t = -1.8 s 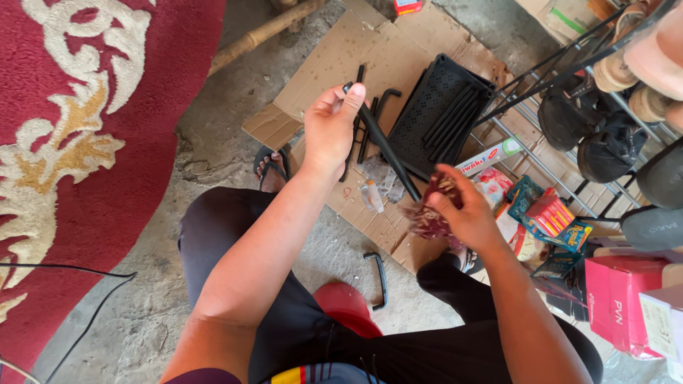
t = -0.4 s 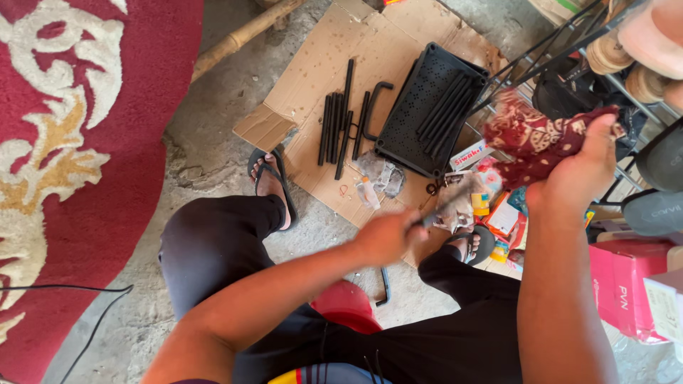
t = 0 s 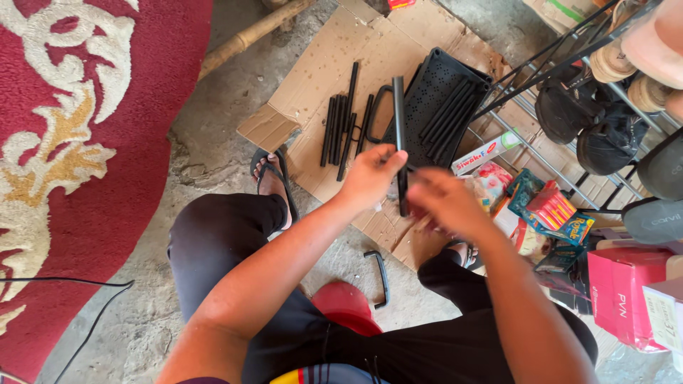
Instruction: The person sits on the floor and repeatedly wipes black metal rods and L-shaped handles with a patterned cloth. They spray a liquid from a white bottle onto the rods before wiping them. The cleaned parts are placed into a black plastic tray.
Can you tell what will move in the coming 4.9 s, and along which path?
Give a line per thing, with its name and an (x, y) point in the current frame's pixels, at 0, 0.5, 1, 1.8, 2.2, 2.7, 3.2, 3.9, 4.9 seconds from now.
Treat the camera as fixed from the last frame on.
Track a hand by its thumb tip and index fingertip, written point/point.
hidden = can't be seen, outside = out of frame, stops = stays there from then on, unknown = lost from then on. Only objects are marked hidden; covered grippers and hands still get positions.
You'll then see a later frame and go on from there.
black metal rod: (400, 144) (429, 120) (442, 129) (451, 119) (451, 119) (451, 119) (451, 119) hidden hidden
black metal rod: (327, 131) (327, 131) (327, 131) (327, 131) (327, 131) (327, 131) (328, 126) (343, 99) (405, 49)
maroon patterned cloth: (425, 209) (412, 213) (429, 201) (414, 198) (385, 180) (388, 185) stops
spray bottle with white and orange head: (371, 193) (371, 193) (371, 193) (371, 193) (371, 193) (371, 193) (369, 182) (388, 184) (424, 201)
left hand: (404, 154)/(404, 159) (409, 173)/(405, 175) (400, 169)/(393, 167) (395, 164)/(388, 162) (347, 157)/(342, 157) (329, 183)/(327, 183) (331, 163)/(323, 162) (346, 134)/(339, 135) (391, 135)/(394, 120)
right hand: (415, 191)/(415, 180) (409, 184)/(405, 194) (424, 169)/(426, 181) (403, 174)/(404, 173) (394, 183)/(400, 168) (372, 227)/(385, 195) (364, 206)/(373, 191) (380, 183)/(388, 163) (416, 199)/(417, 182)

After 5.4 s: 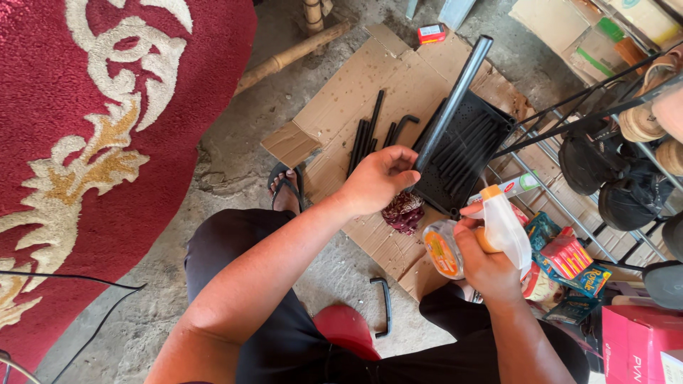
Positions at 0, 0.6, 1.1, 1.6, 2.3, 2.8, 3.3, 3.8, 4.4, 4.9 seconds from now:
black metal rod: (449, 108) (464, 135) (456, 115) (441, 95) (444, 99) (430, 88) (437, 92) (437, 89) (448, 80) (467, 108)
maroon patterned cloth: (403, 212) (403, 212) (403, 212) (403, 212) (403, 212) (403, 212) (403, 212) (403, 212) (395, 229) (446, 203)
spray bottle with white and orange head: (477, 237) (483, 233) (466, 233) (447, 235) (450, 228) (443, 234) (435, 221) stops
left hand: (417, 176)/(418, 164) (408, 178)/(401, 166) (409, 164)/(413, 155) (413, 163)/(411, 148) (408, 156)/(406, 142) (408, 158)/(407, 147) (410, 163)/(407, 150) (411, 164)/(410, 152) (429, 158)/(427, 144) (430, 169)/(434, 162)
right hand: (459, 226)/(465, 210) (467, 222)/(476, 206) (448, 225)/(454, 210) (428, 236)/(431, 219) (444, 217)/(453, 216) (433, 236)/(458, 241) (430, 233)/(439, 234) (398, 246)/(406, 237) (392, 226)/(390, 221) (465, 219)/(481, 199)

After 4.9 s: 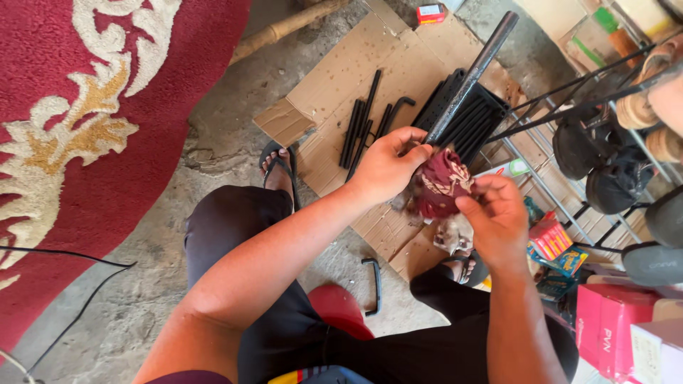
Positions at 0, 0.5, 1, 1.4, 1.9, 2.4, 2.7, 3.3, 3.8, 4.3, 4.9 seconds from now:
black metal rod: (468, 83) (506, 91) (517, 133) (531, 156) (513, 199) (435, 135) (400, 118) (482, 159) (494, 188) (482, 196) (481, 191)
maroon patterned cloth: (441, 185) (450, 166) (452, 175) (479, 174) (538, 173) (492, 192) (446, 196) (445, 173) (499, 171) (623, 175) (493, 163)
left hand: (427, 150)/(430, 143) (446, 168)/(455, 150) (439, 211)/(439, 184) (463, 219)/(452, 199) (463, 236)/(451, 218) (410, 104)/(401, 80) (434, 144)/(432, 132) (451, 199)/(458, 181) (465, 226)/(448, 218) (437, 223)/(426, 224) (460, 222)/(457, 205)
right hand: (460, 200)/(476, 179) (467, 174)/(456, 157) (464, 177)/(462, 168) (506, 171)/(499, 158) (585, 163)/(574, 151) (510, 189)/(500, 169) (453, 190)/(452, 175) (444, 182)/(455, 170) (511, 161)/(516, 157) (675, 167)/(656, 145) (519, 165)/(521, 151)

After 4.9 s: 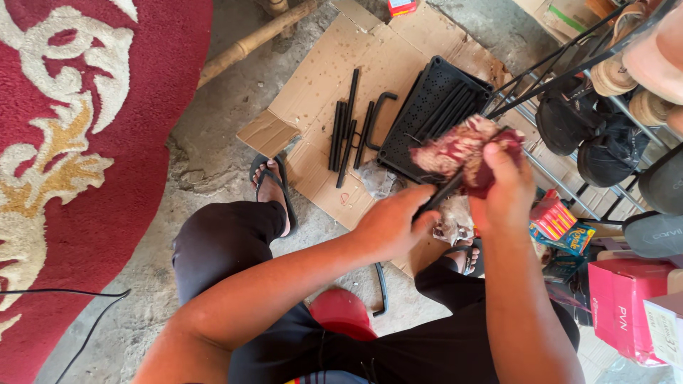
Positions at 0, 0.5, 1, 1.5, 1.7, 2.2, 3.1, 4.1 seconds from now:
black metal rod: (457, 181) (498, 143) (435, 173) (404, 164) (383, 143) (360, 143) (421, 124) (420, 119)
maroon patterned cloth: (466, 153) (467, 162) (421, 201) (401, 205) (396, 214) (404, 218) (399, 224) (394, 223)
left hand: (439, 215)/(436, 198) (454, 207)/(446, 219) (428, 138)/(440, 137) (398, 113)/(406, 129) (368, 92)/(381, 107) (331, 89)/(359, 103) (409, 166)/(403, 154) (397, 156)/(386, 144)
right hand: (493, 151)/(494, 137) (485, 159)/(479, 140) (427, 199)/(426, 181) (400, 202)/(400, 192) (394, 211)/(393, 203) (418, 198)/(400, 188) (398, 205)/(395, 208) (385, 205)/(385, 205)

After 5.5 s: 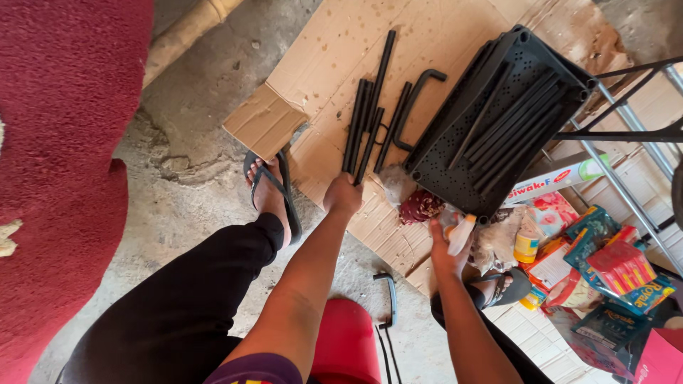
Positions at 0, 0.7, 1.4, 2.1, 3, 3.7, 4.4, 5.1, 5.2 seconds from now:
black metal rod: (355, 128) (393, 116) (482, 157) (511, 143) (499, 149) (498, 157) (521, 188) (543, 194) (538, 196)
spray bottle with white and orange head: (457, 229) (447, 280) outside outside outside outside hidden outside outside
left hand: (363, 184)/(354, 181) (391, 169)/(385, 169) (419, 246)/(427, 225) (437, 239)/(436, 217) (436, 244)/(419, 221) (437, 255)/(428, 221) (438, 261)/(422, 234) (406, 226)/(421, 213) (411, 226)/(424, 216)
right hand: (433, 223)/(466, 222) (430, 251)/(445, 235) (433, 366)/(448, 320) outside outside outside outside (544, 371)/(558, 362) (553, 373)/(559, 362)

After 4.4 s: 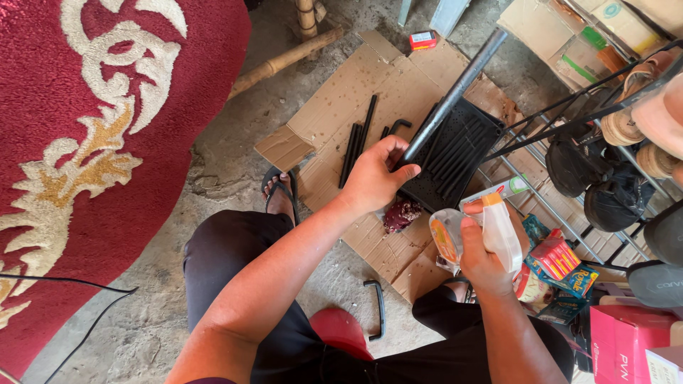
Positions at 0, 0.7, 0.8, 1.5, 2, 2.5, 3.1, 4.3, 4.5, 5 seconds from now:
black metal rod: (448, 101) (459, 108) (457, 110) (436, 96) (437, 137) (433, 131) (440, 136) (502, 162) (513, 183) (500, 142)
maroon patterned cloth: (401, 215) (401, 215) (401, 215) (401, 215) (401, 215) (401, 215) (403, 210) (449, 229) (443, 200) (441, 173)
spray bottle with white and orange head: (476, 233) (486, 222) (488, 223) (463, 214) (446, 230) (442, 231) (442, 231) hidden hidden hidden
left hand: (419, 170)/(408, 156) (400, 152)/(407, 150) (402, 153)/(408, 151) (403, 157)/(398, 144) (391, 170)/(390, 160) (392, 171)/(389, 163) (397, 178)/(395, 170) (455, 200)/(451, 189) (455, 209)/(457, 197) (441, 178)/(454, 176)
right hand: (466, 218)/(469, 209) (480, 207)/(485, 197) (485, 206)/(486, 197) (466, 201)/(472, 207) (438, 232)/(450, 236) (399, 238)/(402, 247) (400, 220)/(403, 219) (467, 201)/(468, 193) (466, 190)/(478, 187) (452, 192)/(448, 172)

